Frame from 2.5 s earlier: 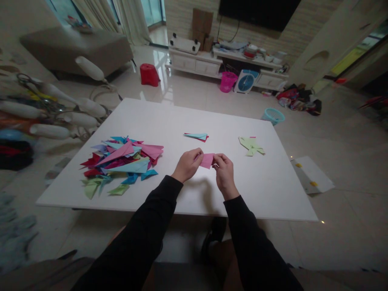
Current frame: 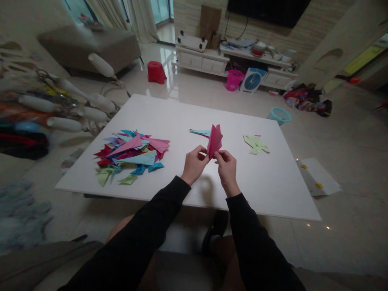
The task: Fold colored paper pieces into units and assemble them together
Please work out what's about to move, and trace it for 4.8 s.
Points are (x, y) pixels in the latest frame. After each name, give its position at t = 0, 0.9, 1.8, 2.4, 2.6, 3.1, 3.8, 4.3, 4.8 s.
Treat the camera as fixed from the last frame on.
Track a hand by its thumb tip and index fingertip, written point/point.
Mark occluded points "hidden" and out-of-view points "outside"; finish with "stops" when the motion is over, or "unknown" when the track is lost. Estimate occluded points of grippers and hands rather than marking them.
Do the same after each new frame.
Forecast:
pink folded paper plane: (214, 141) (202, 142) (199, 130) (204, 131) stops
pink folded paper plane: (159, 145) (159, 145) (159, 145) (159, 145) (158, 146) (159, 150) (184, 159) (191, 158) (200, 166)
left hand: (210, 155)/(208, 156) (188, 155)/(185, 152) (177, 145)/(177, 147) (170, 141)/(171, 139) (170, 142)/(171, 139) (171, 141)/(172, 138) (172, 140)/(169, 137) (193, 150)/(194, 148) (203, 156)/(204, 151)
right hand: (215, 151)/(215, 155) (196, 152)/(203, 147) (199, 130)/(201, 133) (157, 140)/(158, 140) (154, 144)/(157, 143) (157, 150)/(159, 146) (183, 162)/(190, 160) (196, 156)/(201, 152) (205, 159)/(209, 157)

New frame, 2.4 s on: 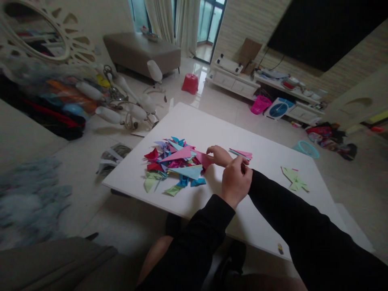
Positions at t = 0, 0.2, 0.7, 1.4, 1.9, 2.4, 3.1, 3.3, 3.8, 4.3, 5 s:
pink folded paper plane: (205, 160) (204, 160) (204, 164) (248, 187) (264, 190) (276, 204) (274, 193) (274, 193) (286, 205) (297, 204) (302, 205)
left hand: (245, 168)/(249, 166) (244, 168)/(249, 166) (245, 167)/(249, 165) (240, 164)/(238, 161) (263, 181)/(261, 178) (270, 189)/(269, 183) (267, 178)/(264, 177) (267, 176)/(264, 176) (272, 184)/(272, 186) (279, 194)/(273, 188) (277, 189)/(270, 184)
right hand: (207, 155)/(206, 155) (204, 158)/(204, 158) (203, 164)/(205, 161) (250, 191)/(254, 190) (274, 192)/(270, 185) (274, 194)/(274, 191) (266, 184)/(265, 188) (265, 185)/(263, 186) (265, 192)/(266, 188) (275, 186)/(276, 189) (277, 189)/(277, 188)

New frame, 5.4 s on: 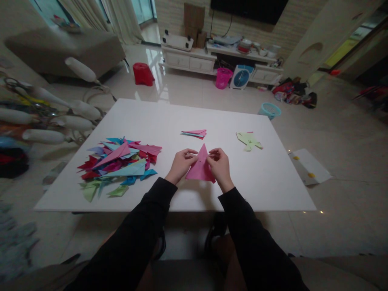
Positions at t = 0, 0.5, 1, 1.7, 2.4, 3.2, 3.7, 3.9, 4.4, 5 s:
pink folded paper plane: (201, 167) (201, 167) (195, 163) (190, 152) (193, 141) (195, 133) stops
pink folded paper plane: (116, 153) (116, 153) (116, 153) (116, 153) (116, 153) (116, 153) (117, 153) (118, 150) (164, 131) (210, 138)
left hand: (200, 158)/(198, 155) (204, 159)/(202, 160) (196, 155)/(193, 156) (186, 149)/(175, 149) unknown
right hand: (208, 158)/(210, 154) (202, 158)/(204, 158) (199, 163)/(200, 158) (213, 157)/(212, 157) (214, 158)/(213, 160) (208, 161)/(207, 165) (203, 163)/(202, 167) (203, 163)/(202, 167) (201, 162)/(200, 165) (202, 149)/(204, 151)

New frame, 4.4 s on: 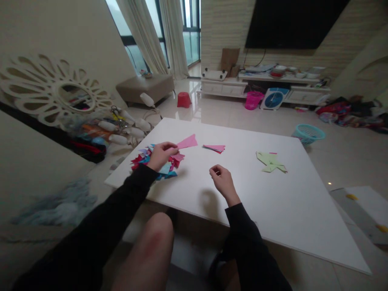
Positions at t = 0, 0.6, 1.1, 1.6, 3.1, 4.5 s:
pink folded paper plane: (186, 143) (220, 152) (218, 154) (220, 156) (216, 152) (221, 154)
left hand: (180, 151)/(176, 149) (210, 161)/(210, 162) (212, 162)/(212, 161) (214, 163)/(214, 162) (214, 161)/(210, 161) (216, 163)/(214, 160)
right hand: (210, 170)/(209, 173) (211, 160)/(213, 162) (212, 159)/(215, 162) (217, 162)/(219, 164) (218, 159)/(218, 163) (222, 162)/(226, 164)

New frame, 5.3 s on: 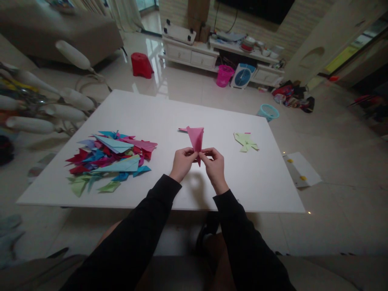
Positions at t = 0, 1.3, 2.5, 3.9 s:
pink folded paper plane: (196, 141) (208, 151) (197, 128) (194, 130)
left hand: (203, 151)/(200, 154) (199, 156)/(193, 154) (174, 149)/(175, 147) (154, 140)/(154, 137)
right hand: (200, 153)/(201, 154) (202, 160)/(199, 158) (187, 127)/(189, 129) unknown

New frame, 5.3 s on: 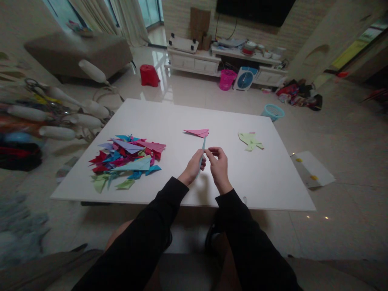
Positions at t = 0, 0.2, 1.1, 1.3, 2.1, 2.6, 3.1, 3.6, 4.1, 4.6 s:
light blue folded paper plane: (202, 154) (206, 153) (203, 159) (203, 164) stops
left hand: (204, 148)/(206, 155) (207, 152)/(207, 159) (207, 153)/(209, 158) (205, 153)/(208, 160) (206, 154)/(204, 155) (207, 153)/(201, 152) (206, 156)/(202, 153) stops
right hand: (207, 150)/(210, 151) (207, 150)/(210, 151) (206, 149)/(209, 146) (208, 151)/(209, 149) (207, 154)/(210, 150) stops

